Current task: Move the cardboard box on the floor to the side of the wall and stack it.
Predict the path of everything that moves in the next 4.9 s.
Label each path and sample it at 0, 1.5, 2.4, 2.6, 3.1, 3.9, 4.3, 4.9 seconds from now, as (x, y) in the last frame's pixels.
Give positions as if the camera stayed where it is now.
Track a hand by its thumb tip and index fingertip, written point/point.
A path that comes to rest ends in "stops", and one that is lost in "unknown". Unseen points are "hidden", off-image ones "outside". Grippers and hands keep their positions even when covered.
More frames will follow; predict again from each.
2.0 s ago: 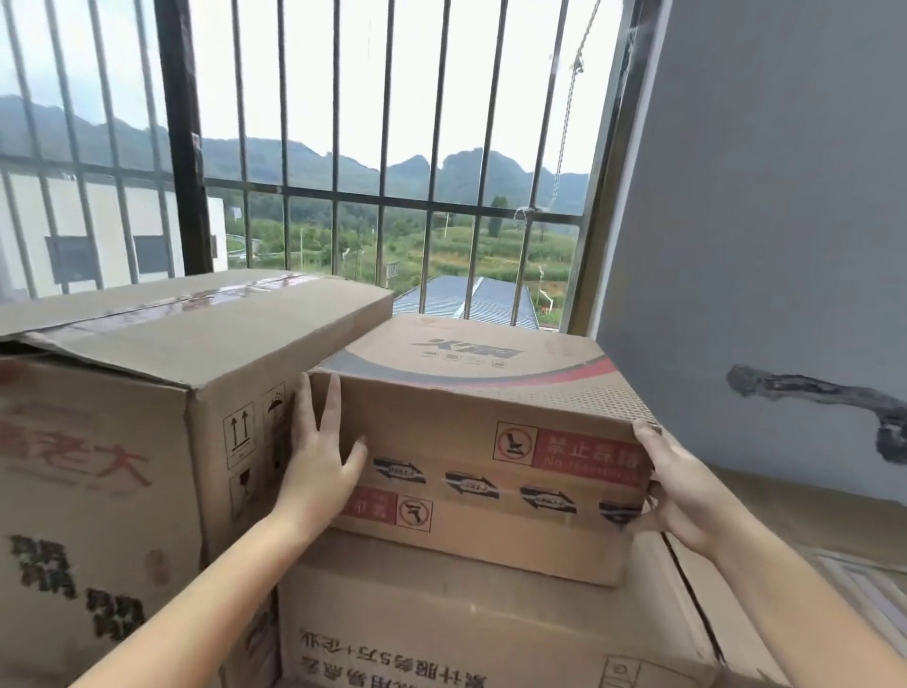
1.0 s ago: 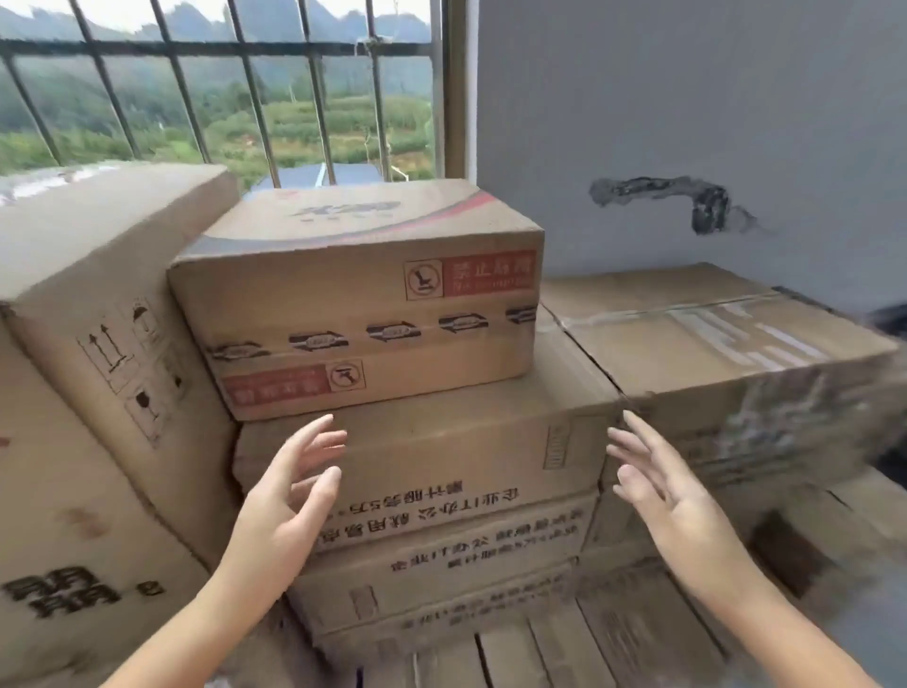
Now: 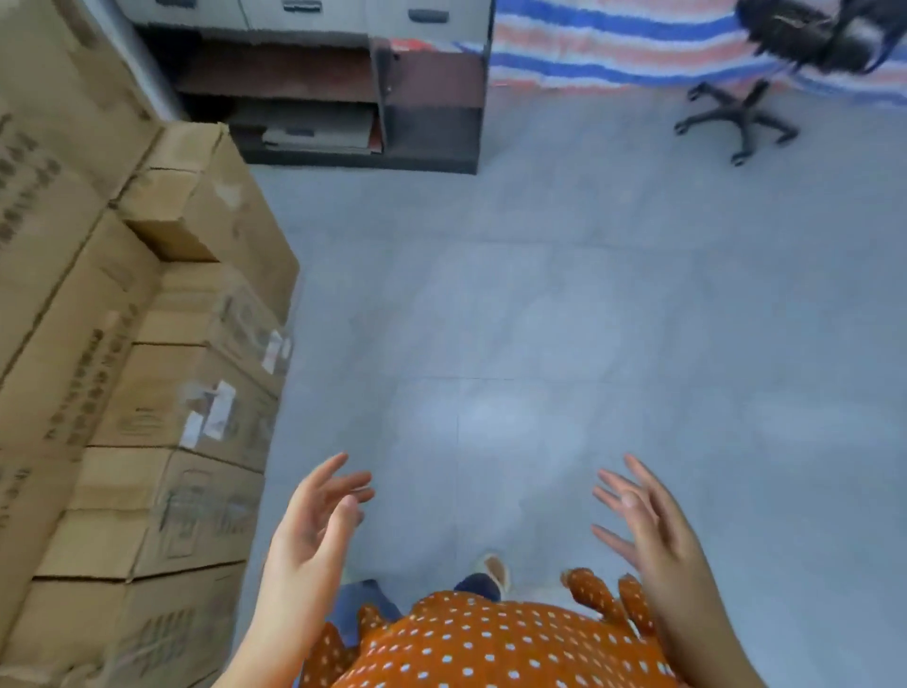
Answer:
left hand: (360, 489)/(354, 453) outside outside outside outside outside outside outside
right hand: (619, 482)/(617, 453) outside outside outside outside outside outside outside

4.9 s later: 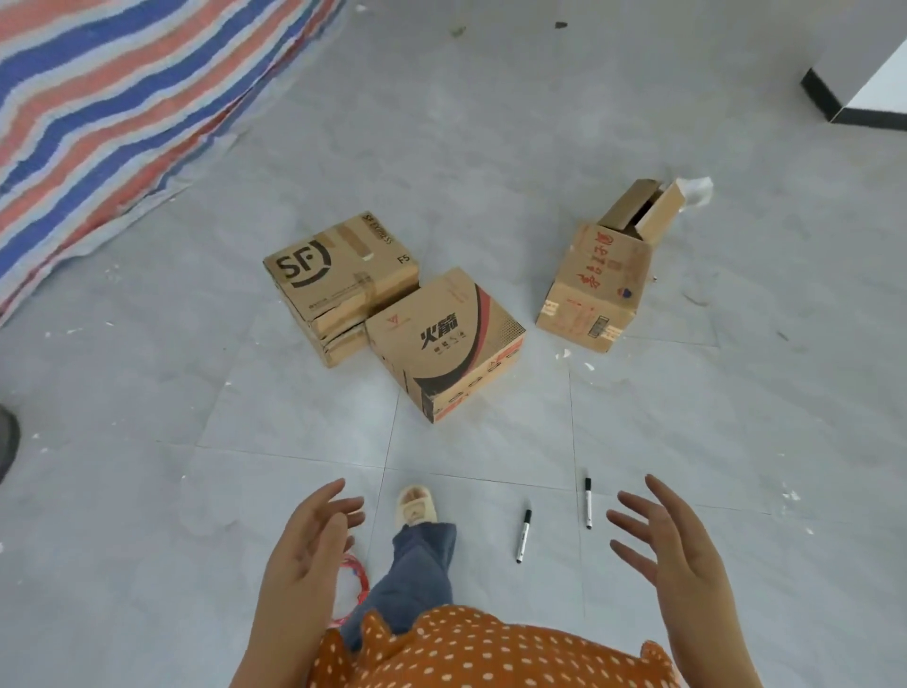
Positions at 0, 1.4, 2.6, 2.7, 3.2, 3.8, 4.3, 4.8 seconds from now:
cardboard box with black and red swoosh: (445, 342) (445, 342) (461, 267) (462, 244) (437, 216) (378, 395) outside outside
left hand: (352, 483)/(357, 460) (422, 361)/(416, 371) (418, 290)/(409, 297) (416, 262)/(406, 269) (445, 263)/(422, 269) (512, 521)/(486, 541) outside unknown
right hand: (644, 479)/(635, 465) (522, 293)/(519, 296) (520, 213)/(512, 216) (528, 186)/(518, 191) (511, 121)/(490, 122) (392, 221)/(372, 237) (142, 609)/(94, 667) unknown

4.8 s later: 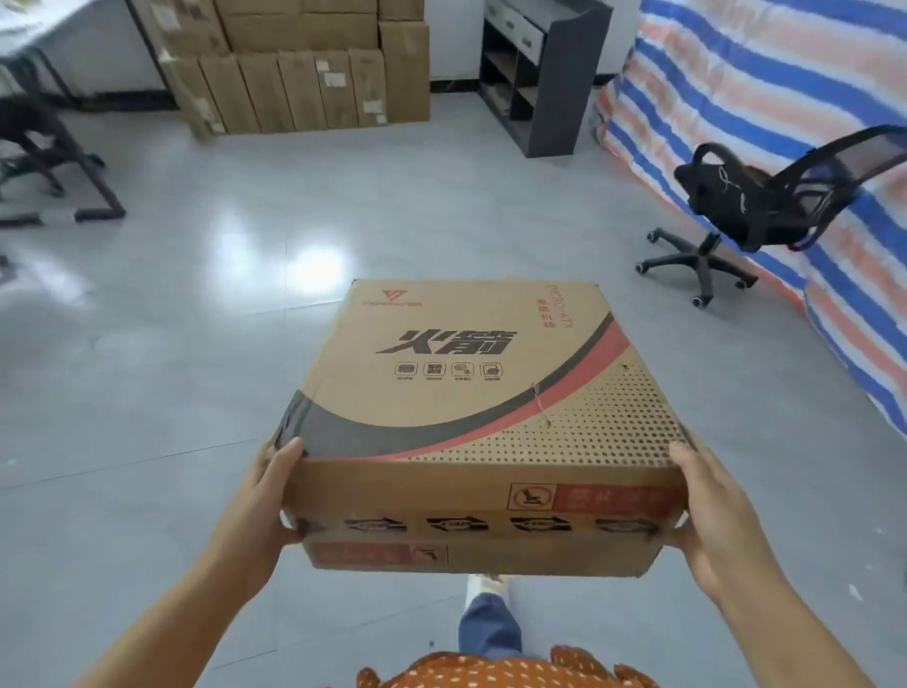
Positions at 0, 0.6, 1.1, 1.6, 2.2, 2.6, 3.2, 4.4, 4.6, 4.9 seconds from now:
cardboard box with black and red swoosh: (482, 418) (389, 226) (317, 126) (320, 58) (247, 3) outside outside outside outside outside
left hand: (295, 442)/(302, 431) (269, 251)/(274, 248) (222, 136)/(228, 136) (254, 86)/(251, 74) (182, 11)/(185, 11) outside outside outside outside outside
right hand: (674, 447)/(655, 416) (501, 219)/(492, 217) (415, 131)/(409, 129) (395, 56)/(388, 55) (313, 8)/(309, 7) outside outside outside outside outside

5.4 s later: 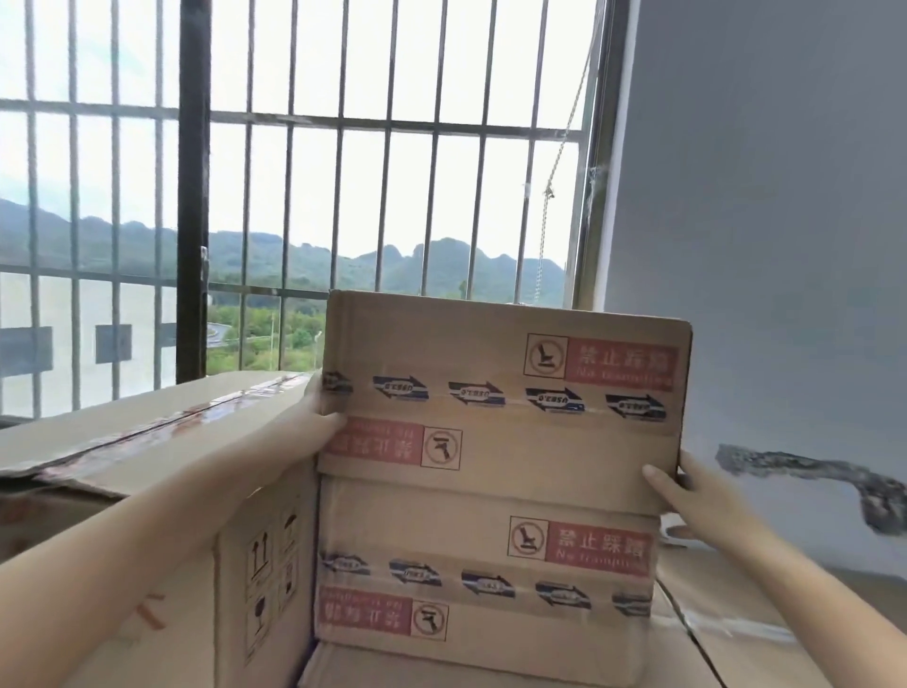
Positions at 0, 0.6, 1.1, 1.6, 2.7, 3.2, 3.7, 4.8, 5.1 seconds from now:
cardboard box with black and red swoosh: (503, 400) (504, 400) (525, 437) hidden hidden hidden hidden hidden hidden
left hand: (346, 413)/(343, 367) (342, 411)/(320, 350) outside/(441, 608) outside unknown
right hand: (643, 468)/(645, 454) (639, 469)/(658, 437) outside/(755, 659) unknown

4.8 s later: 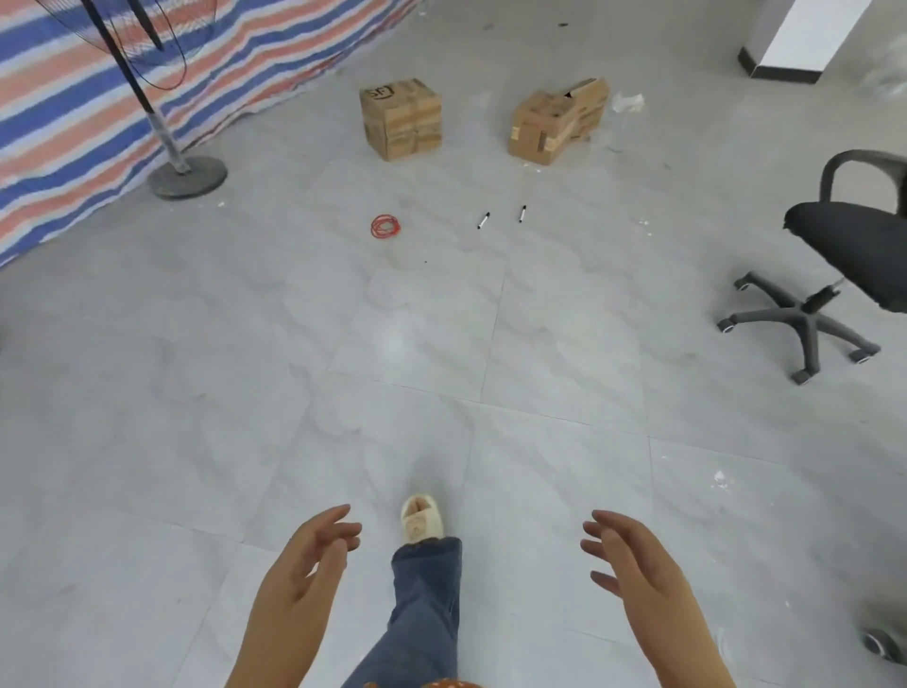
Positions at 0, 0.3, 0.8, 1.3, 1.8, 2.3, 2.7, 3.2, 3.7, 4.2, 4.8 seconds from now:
Moutai cardboard box with red lettering: (543, 128) (543, 128) (543, 128) (543, 128) (543, 128) (543, 128) (543, 128) (543, 128) (543, 128) (546, 122) (535, 61)
left hand: (346, 529)/(362, 500) (383, 294)/(398, 272) (428, 172)/(437, 157) (418, 115)/(425, 100) (393, 46)/(403, 26) outside outside outside (524, 71)/(523, 76) (525, 104)/(521, 113) (517, 35)/(515, 38)
right hand: (602, 529)/(585, 513) (575, 336)/(561, 325) (566, 181)/(557, 175) (518, 103)/(509, 100) (483, 50)/(476, 46) (504, 8)/(499, 5) (521, 4)/(517, 1) (561, 9)/(558, 10) (566, 84)/(564, 89) (557, 117)/(556, 117) (560, 42)/(558, 39)

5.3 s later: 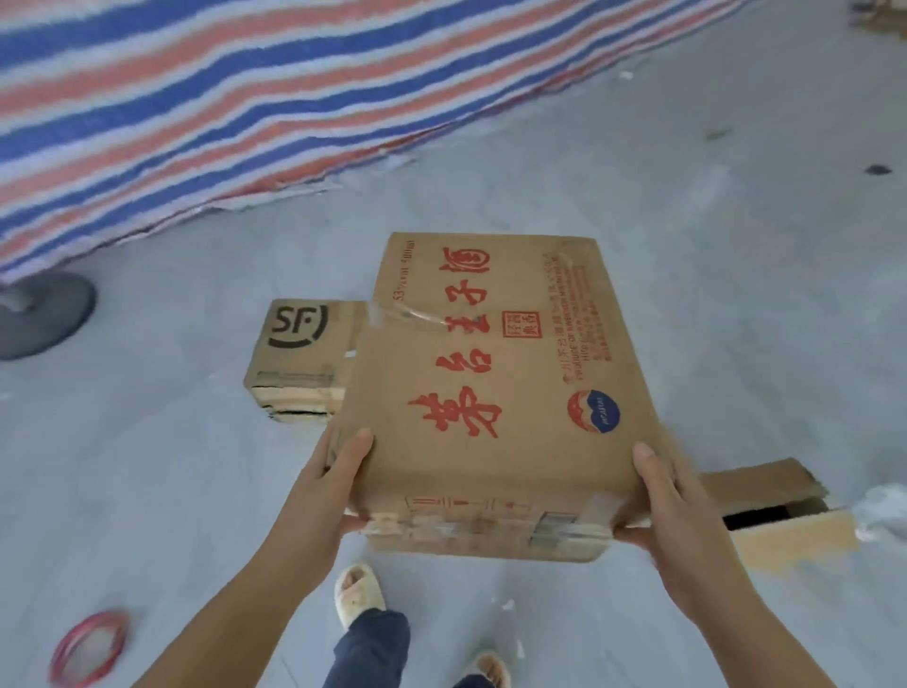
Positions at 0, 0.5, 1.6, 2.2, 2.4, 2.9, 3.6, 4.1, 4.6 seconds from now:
Moutai cardboard box with red lettering: (492, 386) outside outside outside hidden hidden hidden hidden hidden
left hand: (376, 424)/(373, 398) outside outside unknown
right hand: (644, 446)/(634, 423) (71, 380)/(63, 361) outside outside unknown

